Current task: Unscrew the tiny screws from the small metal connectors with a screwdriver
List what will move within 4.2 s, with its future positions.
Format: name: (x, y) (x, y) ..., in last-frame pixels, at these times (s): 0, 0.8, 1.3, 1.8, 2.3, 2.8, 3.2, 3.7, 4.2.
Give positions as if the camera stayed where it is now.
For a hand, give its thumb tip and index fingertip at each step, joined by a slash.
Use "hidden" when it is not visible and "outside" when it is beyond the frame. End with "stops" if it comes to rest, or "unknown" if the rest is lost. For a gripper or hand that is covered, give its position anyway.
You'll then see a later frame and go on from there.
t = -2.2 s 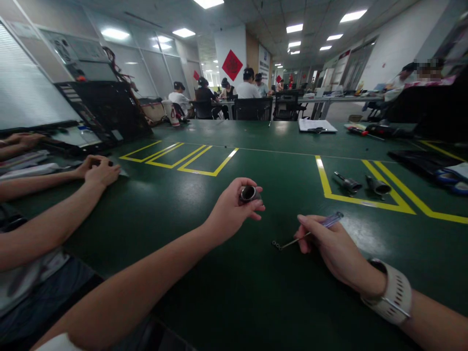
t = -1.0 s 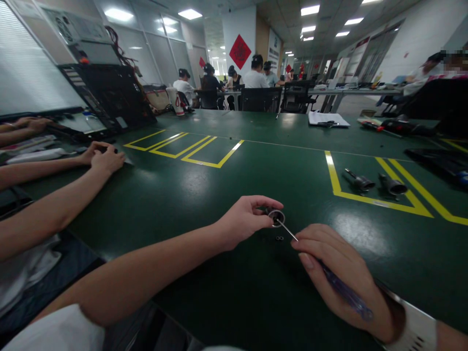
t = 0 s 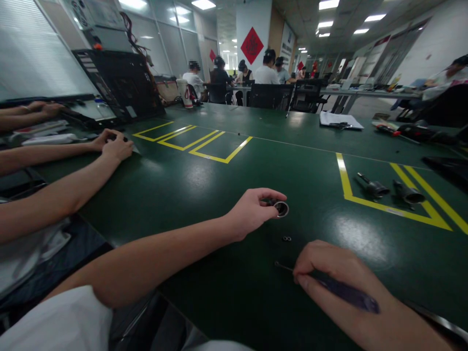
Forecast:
small cylindrical metal connector: (279, 208) (284, 219) (287, 230) (286, 230) (286, 231) (288, 232) (287, 231) (283, 223) (287, 221)
small purple-handled screwdriver: (325, 284) (331, 279) (330, 297) (330, 299) (329, 297) (331, 302) (331, 300) (345, 244) (337, 254)
left hand: (281, 217)/(289, 200) (286, 227)/(295, 210) (291, 235)/(299, 222) (291, 233)/(299, 222) (292, 233)/(301, 223) (293, 234)/(303, 226) (292, 234)/(302, 226) (290, 224)/(296, 217) (290, 225)/(298, 211)
right hand: (304, 275)/(299, 283) (320, 268)/(301, 260) (318, 275)/(301, 279) (318, 274)/(300, 278) (317, 278)/(304, 281) (317, 274)/(303, 281) (319, 279)/(306, 286) (326, 232)/(324, 248) (318, 242)/(314, 258)

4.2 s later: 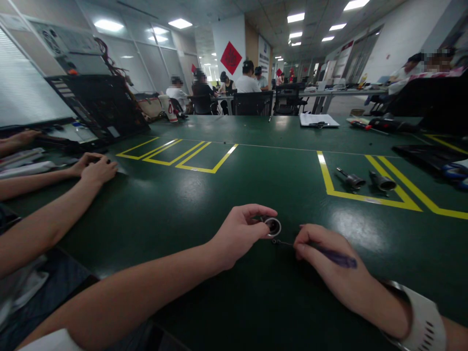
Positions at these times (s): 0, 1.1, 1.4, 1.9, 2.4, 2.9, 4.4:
small purple-handled screwdriver: (317, 253) (311, 283) (311, 286) (330, 252) (315, 252) (320, 282) (307, 283)
right hand: (300, 244)/(298, 260) (301, 270)/(292, 278) (300, 272)/(291, 280) (306, 242)/(302, 256) (301, 245)/(300, 261) (306, 267)/(292, 272) (297, 267)/(281, 267)

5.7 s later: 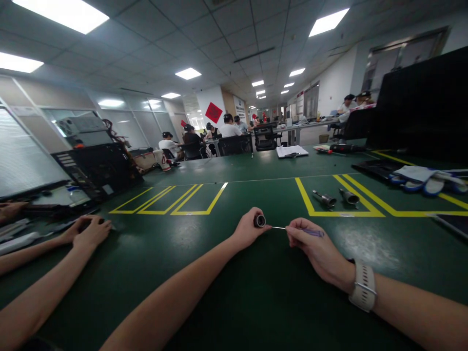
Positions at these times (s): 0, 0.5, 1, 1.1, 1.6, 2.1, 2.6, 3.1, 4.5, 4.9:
small purple-handled screwdriver: (298, 230) (289, 226) (287, 228) (287, 228) (287, 229) (287, 232) (287, 228) stops
left hand: (271, 228)/(264, 219) (269, 225)/(264, 225) (269, 225)/(264, 226) (269, 225)/(264, 226) (268, 224)/(264, 225) (267, 224)/(264, 226) stops
right hand: (287, 227)/(290, 232) (284, 222)/(277, 227) (285, 222)/(277, 226) (285, 222)/(278, 226) (285, 222)/(277, 227) (282, 225)/(274, 229) (286, 221)/(278, 227) (283, 225)/(276, 229) (284, 224)/(277, 230) (286, 223)/(280, 229)

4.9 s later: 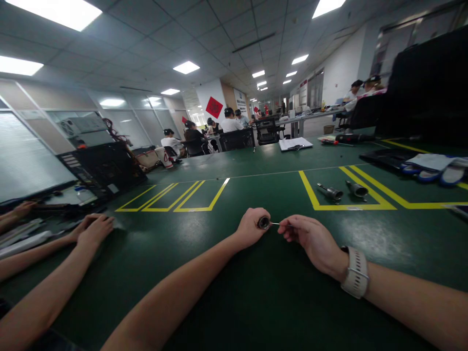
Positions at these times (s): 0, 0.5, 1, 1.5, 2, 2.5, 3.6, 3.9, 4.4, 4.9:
right hand: (288, 219)/(282, 226) (285, 222)/(278, 228) (290, 219)/(283, 225) (292, 219)/(287, 228) (290, 225)/(287, 234) (292, 224)/(290, 235) (285, 221)/(282, 224) stops

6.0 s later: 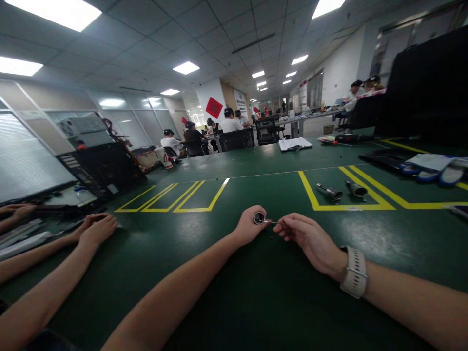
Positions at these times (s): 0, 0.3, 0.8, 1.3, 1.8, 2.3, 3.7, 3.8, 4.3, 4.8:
left hand: (271, 222)/(264, 221) (269, 222)/(264, 221) (268, 222)/(264, 221) (261, 221)/(263, 215) (272, 222)/(266, 219) stops

